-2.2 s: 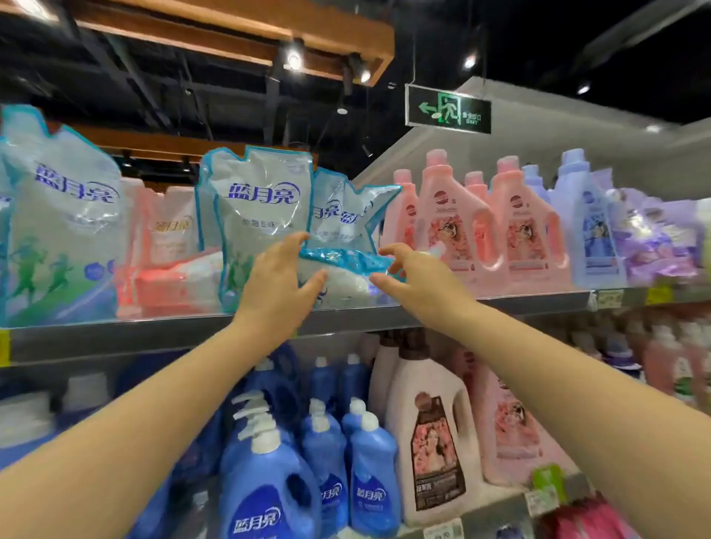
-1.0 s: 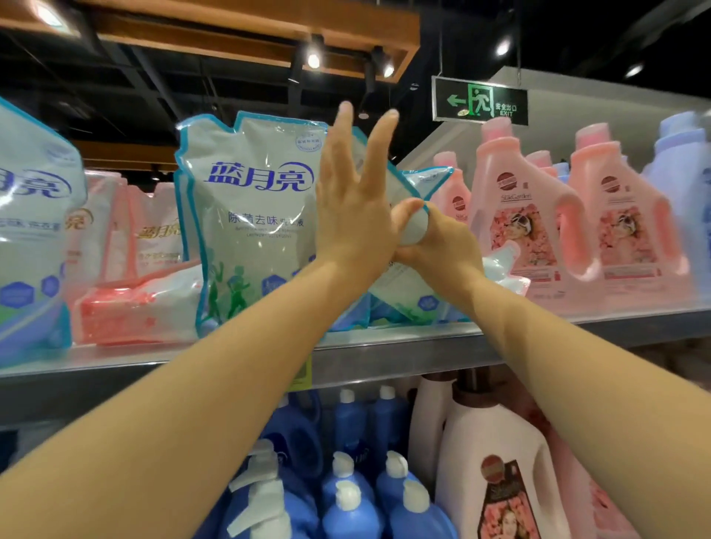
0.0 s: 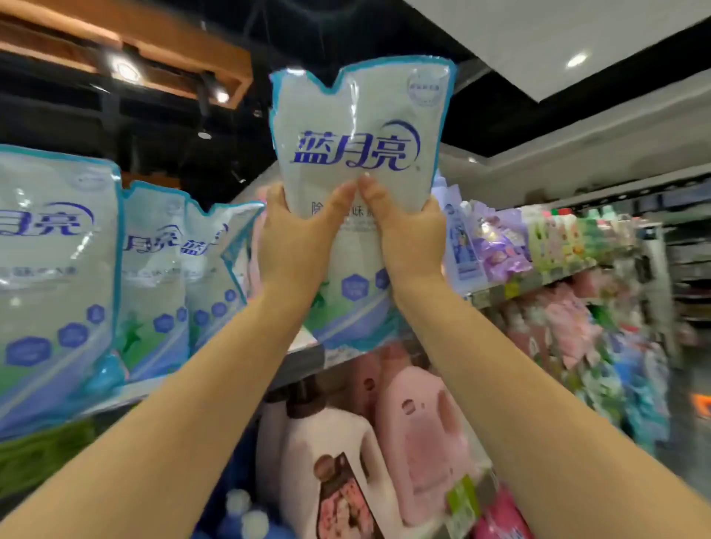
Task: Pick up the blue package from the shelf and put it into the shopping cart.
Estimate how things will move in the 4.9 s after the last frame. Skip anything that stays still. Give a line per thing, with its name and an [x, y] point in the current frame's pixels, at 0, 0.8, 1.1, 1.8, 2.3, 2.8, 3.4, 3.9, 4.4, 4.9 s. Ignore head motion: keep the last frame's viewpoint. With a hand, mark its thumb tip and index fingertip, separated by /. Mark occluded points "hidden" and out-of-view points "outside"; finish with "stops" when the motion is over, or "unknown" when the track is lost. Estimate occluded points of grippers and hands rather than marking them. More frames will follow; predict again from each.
blue-edged detergent pouch: [358, 206] outside outside outside outside outside stops
blue-edged detergent pouch: [53, 287] [53, 287] [53, 287] [53, 287] [53, 287] [53, 287] [53, 287] [53, 287] [53, 287] [32, 291]
left hand: [350, 181]/[316, 182] outside outside outside outside outside outside [358, 336]/[380, 385] [77, 309]/outside [37, 298]/outside
right hand: [359, 177]/[381, 178] outside outside outside outside outside outside [364, 334]/[368, 388] [139, 306]/[160, 260] [33, 299]/[123, 252]

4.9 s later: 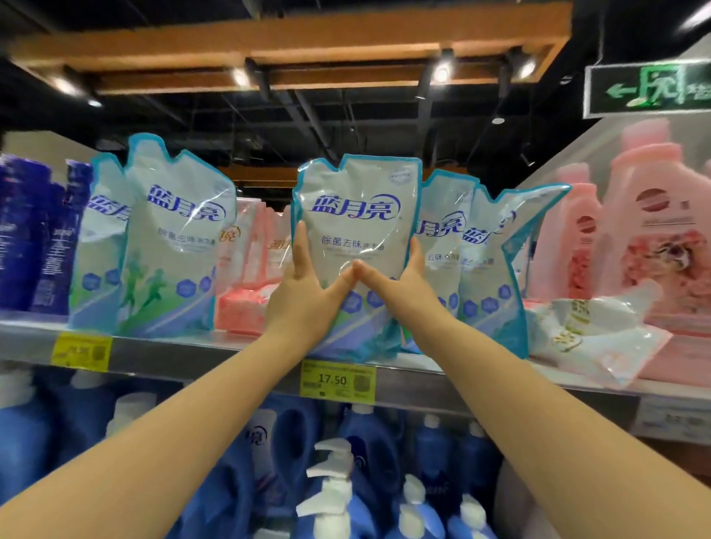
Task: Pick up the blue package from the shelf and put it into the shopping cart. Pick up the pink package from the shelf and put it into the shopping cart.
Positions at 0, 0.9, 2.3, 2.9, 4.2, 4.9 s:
blue-edged detergent pouch: [355, 256] [693, 254] hidden hidden hidden hidden
left hand: [357, 261]/[297, 213] [674, 276]/[495, 142] unknown
right hand: [355, 261]/[413, 232] [668, 257]/outside unknown

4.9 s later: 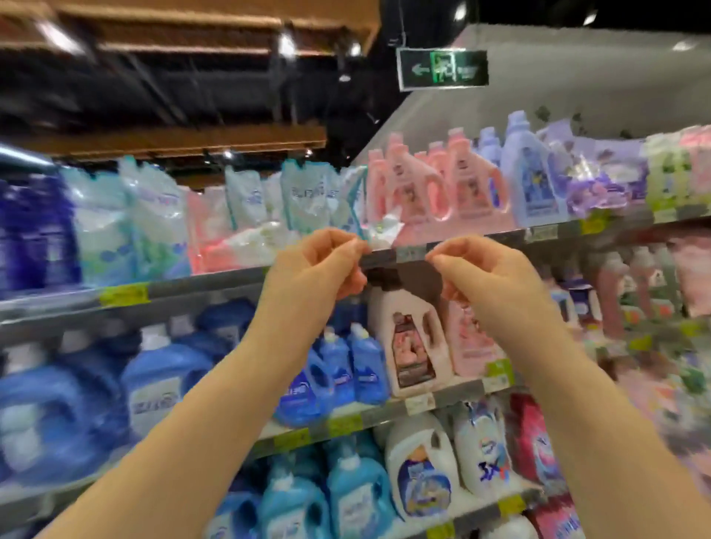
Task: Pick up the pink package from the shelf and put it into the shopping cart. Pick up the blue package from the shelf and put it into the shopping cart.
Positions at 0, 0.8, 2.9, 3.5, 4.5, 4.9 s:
pink and white detergent pouch: [247, 248] [247, 248] [524, 259] outside outside outside
left hand: [359, 242]/[370, 252] [225, 239]/[213, 214] [512, 269]/[493, 278] outside outside outside
right hand: [430, 256]/[425, 261] [272, 236]/[270, 231] [523, 273]/[580, 245] outside outside outside

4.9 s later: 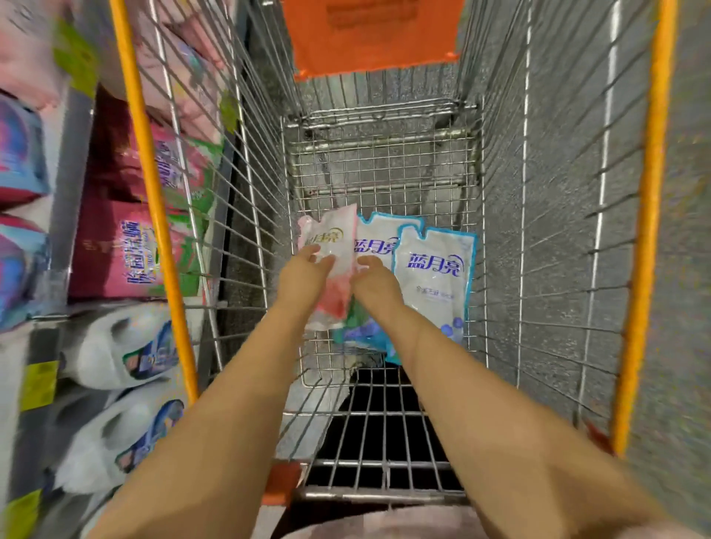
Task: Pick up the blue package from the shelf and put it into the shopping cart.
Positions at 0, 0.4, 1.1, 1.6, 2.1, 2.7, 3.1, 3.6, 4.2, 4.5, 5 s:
left hand: [331, 254]/[318, 246] [285, 228]/[258, 180] unknown
right hand: [356, 277]/[356, 261] [277, 236]/[264, 220] unknown

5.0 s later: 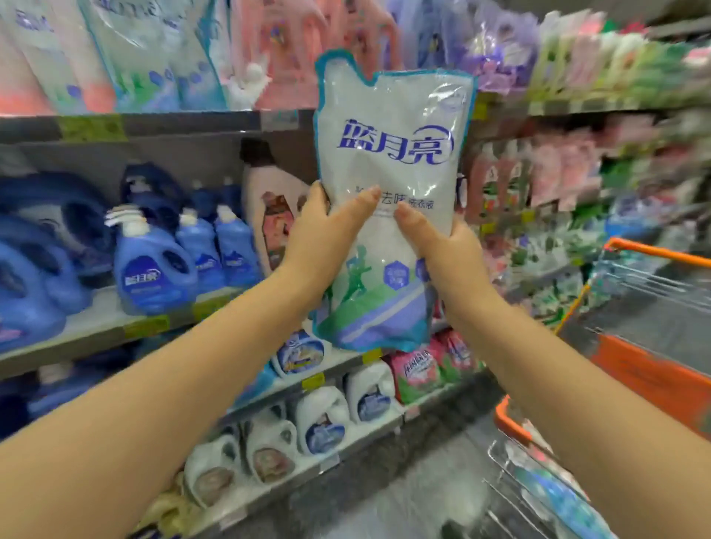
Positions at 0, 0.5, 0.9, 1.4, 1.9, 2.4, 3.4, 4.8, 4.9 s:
blue-edged detergent pouch: [386, 206] [687, 408] [648, 463] [601, 516] [612, 505] [626, 503] stops
left hand: [376, 191]/[360, 178] outside/[691, 379] [672, 438]/[652, 442] [620, 489]/[600, 495] [604, 490]/[594, 497] [657, 445]/[672, 452] outside outside outside
right hand: [397, 213]/[398, 215] outside [660, 444]/[660, 465] [623, 519]/outside [632, 511]/[647, 532] [648, 451]/[634, 452] outside outside outside

